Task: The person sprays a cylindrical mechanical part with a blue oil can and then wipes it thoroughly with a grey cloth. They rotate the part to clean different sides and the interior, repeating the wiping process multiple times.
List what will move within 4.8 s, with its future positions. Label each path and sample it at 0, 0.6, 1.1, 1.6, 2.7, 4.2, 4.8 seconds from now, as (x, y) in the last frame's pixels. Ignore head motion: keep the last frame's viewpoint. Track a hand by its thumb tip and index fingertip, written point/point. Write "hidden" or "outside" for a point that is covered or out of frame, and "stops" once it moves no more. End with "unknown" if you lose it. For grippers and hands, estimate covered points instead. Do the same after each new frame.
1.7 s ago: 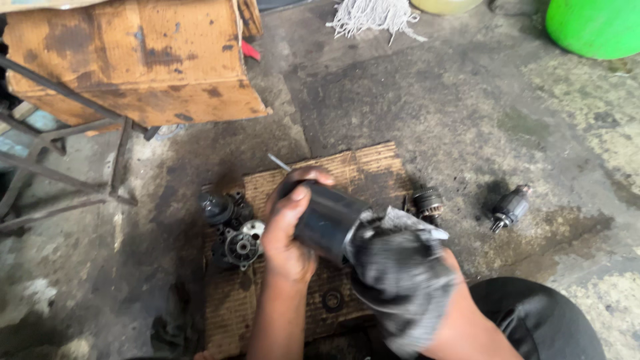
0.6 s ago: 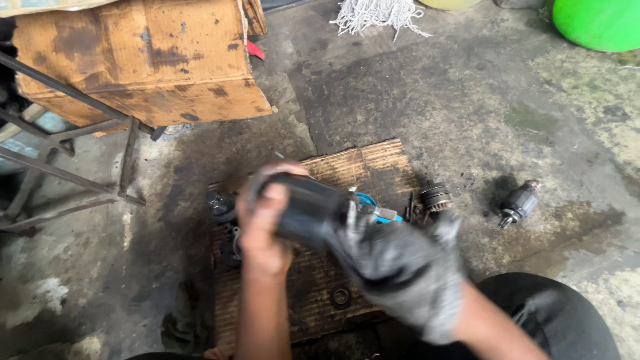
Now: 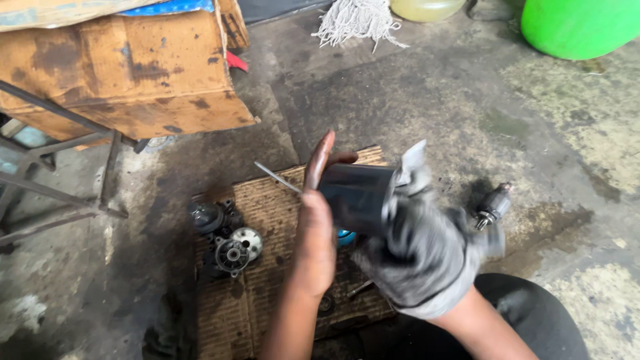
black cylindrical motor housing: (355, 198) (300, 213) (311, 209) (313, 218) (305, 211) (323, 217) (300, 212)
grey cloth: (425, 250) (566, 228) (372, 264) (350, 281) (391, 219) (351, 247) (359, 234)
left hand: (299, 185)/(334, 144) (257, 179)/(300, 173) (282, 175)/(298, 175) (289, 181)/(298, 188) (277, 178)/(288, 183) (300, 187)/(320, 188) (262, 189)/(290, 179)
right hand: (374, 252)/(378, 227) (474, 228)/(484, 203) (352, 286)/(348, 275) (337, 312)/(339, 298) (368, 246)/(365, 230) (350, 272)/(357, 264) (347, 255)/(341, 267)

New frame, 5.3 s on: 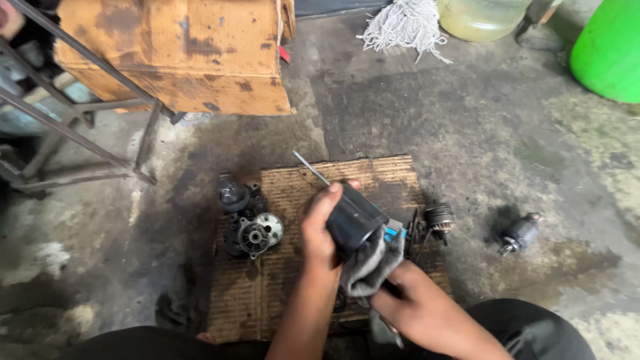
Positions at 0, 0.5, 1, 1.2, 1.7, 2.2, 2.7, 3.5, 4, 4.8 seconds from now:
black cylindrical motor housing: (353, 217) (364, 227) (356, 213) (314, 201) (307, 204) (321, 206) (348, 214) (369, 234) (363, 217) (367, 236)
grey cloth: (372, 265) (376, 266) (368, 262) (383, 257) (429, 195) (355, 247) (362, 264) (368, 316) (367, 256) (360, 328)
left hand: (333, 185)/(351, 180) (353, 196)/(357, 196) (339, 183)/(324, 155) (281, 172)/(294, 144) (264, 175)/(306, 146) (284, 175)/(315, 150) (338, 189)/(335, 163) (359, 207)/(364, 187) (328, 193)/(352, 160) (347, 214)/(375, 194)
right hand: (372, 299)/(357, 281) (366, 288)/(351, 269) (361, 283)/(361, 278) (410, 259)/(399, 255) (410, 246)/(420, 227) (356, 280)/(356, 262) (364, 276)/(360, 267) (362, 279)/(359, 278) (369, 254)/(363, 231) (367, 303)/(358, 283)

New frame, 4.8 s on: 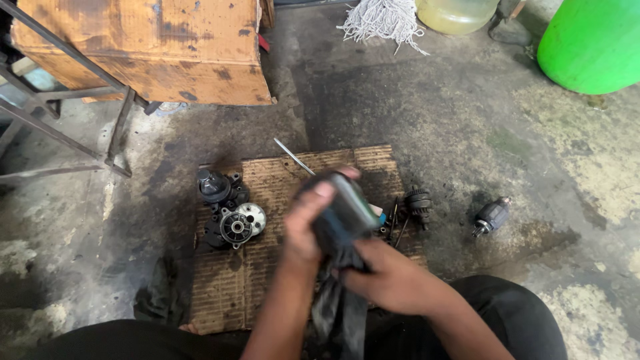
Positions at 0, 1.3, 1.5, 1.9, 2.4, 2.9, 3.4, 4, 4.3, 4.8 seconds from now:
black cylindrical motor housing: (343, 213) (344, 213) (328, 203) (328, 194) (291, 193) (285, 193) (352, 175) (353, 178) (363, 188) (364, 200)
grey cloth: (338, 305) (350, 292) (345, 282) (338, 261) (400, 201) (363, 244) (373, 226) (394, 202) (386, 228) (391, 217)
left hand: (323, 190)/(351, 171) (321, 183)/(335, 170) (311, 179)/(326, 168) (301, 172)/(323, 163) (253, 167)/(293, 153) (256, 169)/(293, 154) (309, 165)/(353, 161) (317, 158)/(348, 160) (346, 162)/(355, 166) (365, 172)/(364, 178)
right hand: (345, 281)/(335, 262) (345, 266)/(335, 251) (342, 269)/(334, 256) (337, 259)/(325, 235) (436, 177)/(410, 182) (358, 224)/(367, 208) (379, 203)/(376, 197) (419, 199)/(408, 165) (395, 200)/(388, 191) (393, 223)/(409, 196)

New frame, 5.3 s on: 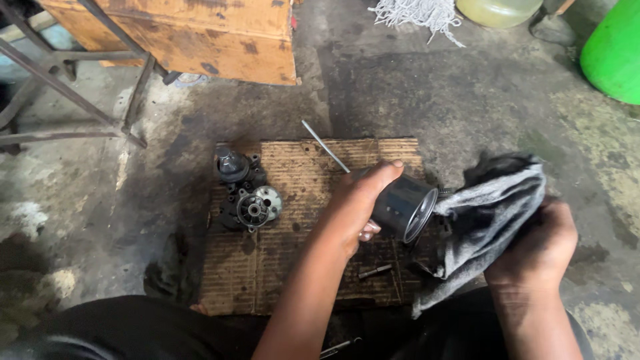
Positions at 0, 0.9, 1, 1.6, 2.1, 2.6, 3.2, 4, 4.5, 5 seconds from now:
black cylindrical motor housing: (403, 205) (369, 189) (369, 188) (371, 187) (373, 190) (382, 186) (421, 183) (385, 187) (455, 233) (459, 234)
grey cloth: (485, 220) (401, 188) (399, 201) (430, 239) (403, 200) (408, 273) (471, 240) (419, 236) (455, 296) (401, 212)
left hand: (397, 163)/(392, 188) (358, 145)/(362, 169) (359, 143)/(363, 168) (351, 139)/(355, 166) (358, 142)/(363, 164) (358, 147)/(369, 153) (438, 217)/(413, 146) (412, 176)/(400, 181) (496, 253)/(471, 193) (399, 177)/(412, 193)
right hand: (543, 183)/(501, 159) (419, 228)/(393, 195) (415, 236)/(392, 200) (454, 223)/(447, 202) (418, 237)/(399, 197) (412, 248)/(401, 220) (527, 212)/(496, 186) (417, 240)/(432, 189) (480, 208)/(459, 201) (400, 231)/(416, 206)

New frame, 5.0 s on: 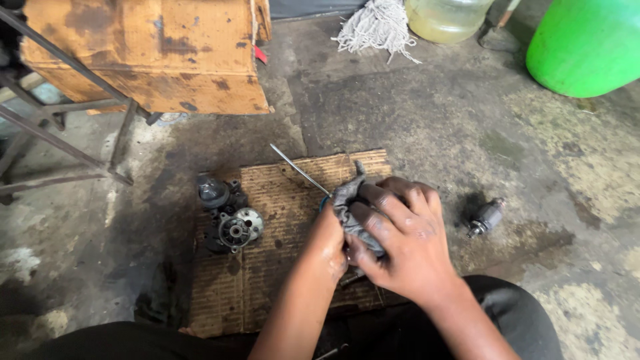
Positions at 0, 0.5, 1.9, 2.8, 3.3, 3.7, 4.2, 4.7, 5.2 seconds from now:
black cylindrical motor housing: (418, 227) (422, 227) (364, 196) (375, 225) (365, 216) (372, 219) (405, 207) (419, 199) (435, 195)
grey cloth: (355, 210) (457, 259) (452, 224) (427, 228) (396, 200) (368, 295) (381, 266) (393, 261) (404, 252)
left hand: (359, 182)/(374, 196) (419, 197)/(411, 191) (327, 164)/(348, 179) (365, 183)/(371, 200) (356, 180)/(358, 186) (383, 206)/(373, 179) (328, 160)/(374, 170) (360, 172)/(355, 174) (264, 159)/(325, 137)
right hand: (356, 228)/(366, 204) (407, 210)/(394, 209) (444, 183)/(429, 175) (407, 217)/(418, 206) (393, 217)/(396, 198) (374, 231)/(363, 223) (399, 208)/(389, 198) (412, 210)/(395, 216) (428, 203)/(413, 205)

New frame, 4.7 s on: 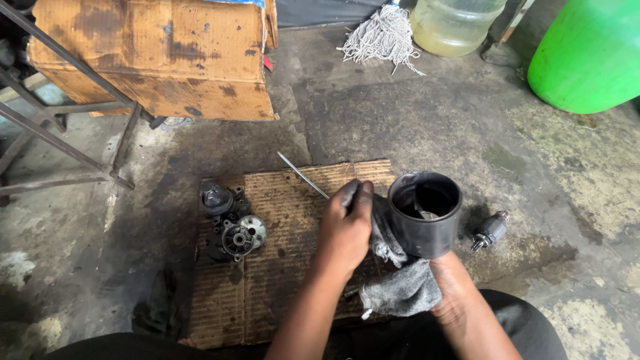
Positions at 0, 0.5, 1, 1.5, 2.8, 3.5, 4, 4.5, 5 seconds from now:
black cylindrical motor housing: (425, 213) (441, 210) (436, 211) (392, 234) (401, 229) (419, 218) (394, 223) (402, 278) (386, 271)
grey cloth: (398, 275) (409, 266) (407, 265) (387, 297) (397, 288) (408, 292) (453, 220) (425, 284) (424, 266)
left hand: (369, 185)/(362, 186) (277, 170)/(336, 149) (326, 186)/(383, 161) (324, 188)/(356, 172) (327, 174)/(355, 177) (436, 267)/(407, 150) (402, 261)/(402, 181) (408, 306)/(416, 195) (391, 294)/(413, 183)
right hand: (419, 224)/(400, 229) (434, 217)/(418, 219) (437, 218)/(436, 216) (399, 239)/(385, 237) (409, 232)/(388, 236) (430, 224)/(401, 226) (458, 206)/(437, 196) (408, 252)/(400, 235) (424, 235)/(408, 230)

